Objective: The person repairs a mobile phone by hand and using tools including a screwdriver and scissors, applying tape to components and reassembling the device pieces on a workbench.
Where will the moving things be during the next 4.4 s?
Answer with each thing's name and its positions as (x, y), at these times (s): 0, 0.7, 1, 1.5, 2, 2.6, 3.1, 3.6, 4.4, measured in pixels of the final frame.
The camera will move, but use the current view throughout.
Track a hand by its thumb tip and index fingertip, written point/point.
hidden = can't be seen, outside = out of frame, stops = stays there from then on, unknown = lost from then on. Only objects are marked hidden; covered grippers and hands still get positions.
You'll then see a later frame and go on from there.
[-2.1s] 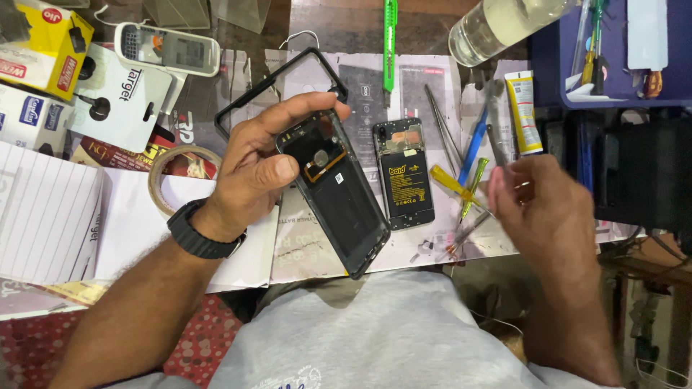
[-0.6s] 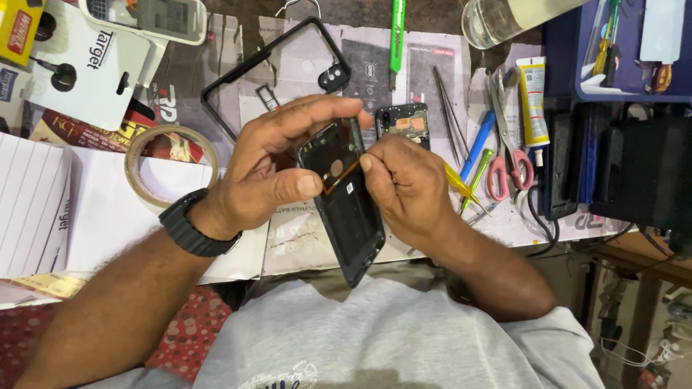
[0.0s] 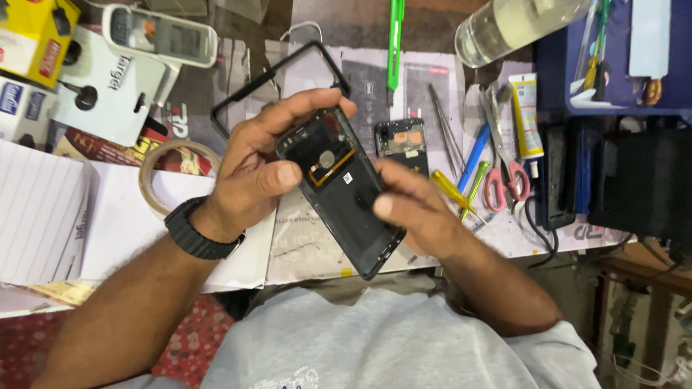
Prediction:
black phone back cover: (343, 191) (327, 140) (324, 131) (324, 120) (328, 120) (376, 180) (380, 172) (385, 184) (410, 211)
left hand: (295, 176)/(333, 105) (331, 157)/(328, 152) (327, 158)/(323, 159) (323, 155)/(323, 154) (316, 175)/(329, 150) (320, 142)/(329, 106) (325, 137)/(328, 108) (340, 167)/(343, 130) (335, 167)/(360, 154)
right hand: (378, 200)/(355, 180) (354, 187)/(351, 141) (356, 185)/(351, 134) (358, 176)/(355, 131) (359, 176)/(355, 132) (405, 174)/(370, 176) (394, 172)/(369, 184) (400, 171)/(378, 180) (493, 232)/(406, 186)

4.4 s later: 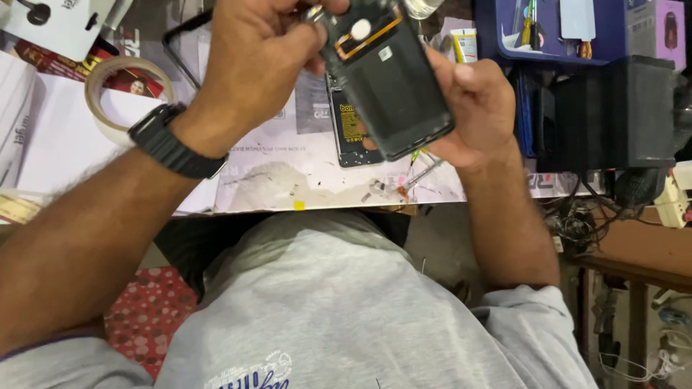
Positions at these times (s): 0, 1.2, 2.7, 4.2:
black phone back cover: (384, 73) (379, 97) (433, 96) (395, 99)
opened phone with battery: (350, 128) (345, 128) (316, 110) (334, 119)
left hand: (317, 29)/(339, 11) (342, 101)/(339, 109) (303, 105)/(321, 80) (279, 75)/(278, 71)
right hand: (453, 76)/(380, 59) (396, 120)/(381, 94) (480, 135)/(412, 102) (263, 6)/outside

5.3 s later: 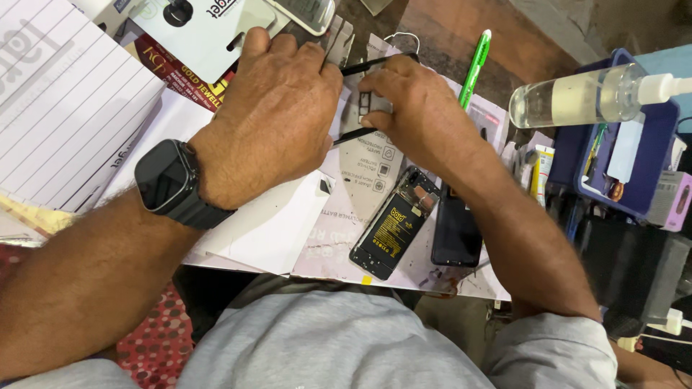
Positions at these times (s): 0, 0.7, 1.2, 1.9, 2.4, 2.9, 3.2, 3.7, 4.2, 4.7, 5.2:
yellow-green precision screwdriver: hidden (519, 235) (511, 214) (499, 180) (409, 127) (436, 134) (495, 144) (500, 139) (513, 165) (511, 173) (504, 165)
left hand: (321, 128)/(318, 88) (318, 150)/(325, 89) (313, 122)/(305, 94) (328, 89)/(329, 72) (326, 81)/(323, 77) (342, 109)/(347, 105) (373, 155)/(375, 137) (388, 152)/(393, 139) (394, 152)/(388, 146) (401, 153)/(392, 147) (402, 154)/(391, 147)
right hand: (365, 124)/(362, 88) (515, 157)/(521, 150) (487, 221)/(502, 216) (496, 171)/(514, 160) (410, 120)/(441, 98) (437, 121)/(474, 96) (500, 134)/(547, 116) (503, 133)/(548, 117) (518, 160)/(578, 144) (508, 170)/(570, 157) (503, 162)/(562, 147)

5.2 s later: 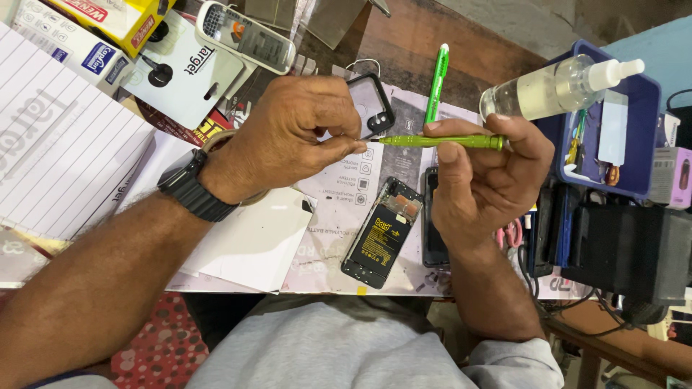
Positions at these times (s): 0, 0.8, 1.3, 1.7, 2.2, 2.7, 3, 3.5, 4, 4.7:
yellow-green precision screwdriver: (441, 142) (438, 142) (445, 175) (460, 292) (438, 297) (431, 297) (429, 297) (427, 298) (420, 303) (400, 307)
left hand: (362, 147)/(350, 142) (363, 146)/(350, 141) (357, 162)/(346, 137) unknown
right hand: (453, 142)/(499, 121) (448, 143)/(492, 129) (460, 179)/(509, 162) (477, 294)/(513, 277) (447, 295)/(476, 284) (438, 296)/(467, 289) (437, 296)/(466, 292) (435, 297)/(464, 293) (423, 298)/(449, 296) (410, 315)/(417, 306)

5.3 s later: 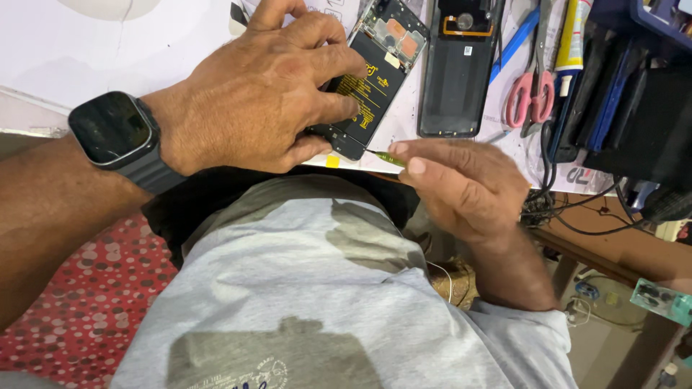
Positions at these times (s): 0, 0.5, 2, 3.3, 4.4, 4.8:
yellow-green precision screwdriver: (394, 160) (398, 171) (403, 157) (411, 162) (397, 162) (407, 161)
left hand: (328, 152)/(349, 113) (331, 164)/(344, 125) (342, 156)/(345, 114) (341, 158)/(347, 119) (320, 147)/(354, 108) (321, 147)/(353, 106)
right hand: (406, 167)/(412, 154) (410, 180)/(408, 173) (414, 167)/(422, 158) (410, 164)/(435, 155) (407, 169)/(427, 152) (401, 159)/(429, 142)

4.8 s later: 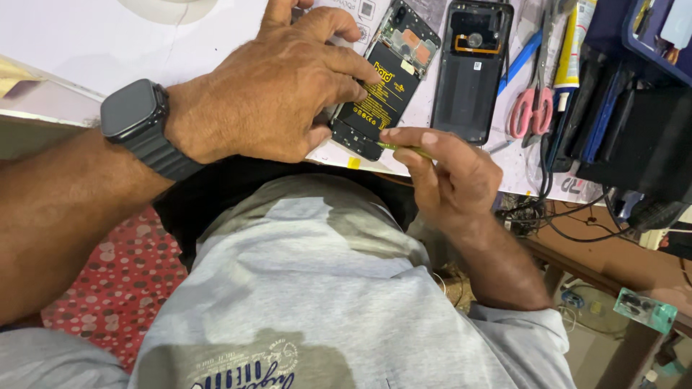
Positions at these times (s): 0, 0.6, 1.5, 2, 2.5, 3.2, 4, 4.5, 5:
yellow-green precision screwdriver: (407, 150) (409, 163) hidden hidden (494, 1) outside outside outside outside
left hand: (326, 139)/(357, 102) (322, 134)/(357, 101) (329, 147)/(363, 117) (326, 148)/(357, 116) outside outside outside outside outside
right hand: (400, 150)/(427, 131) (403, 168)/(439, 144) (399, 178)/(402, 168) (380, 177)/(394, 162) (471, 26)/outside outside outside outside outside

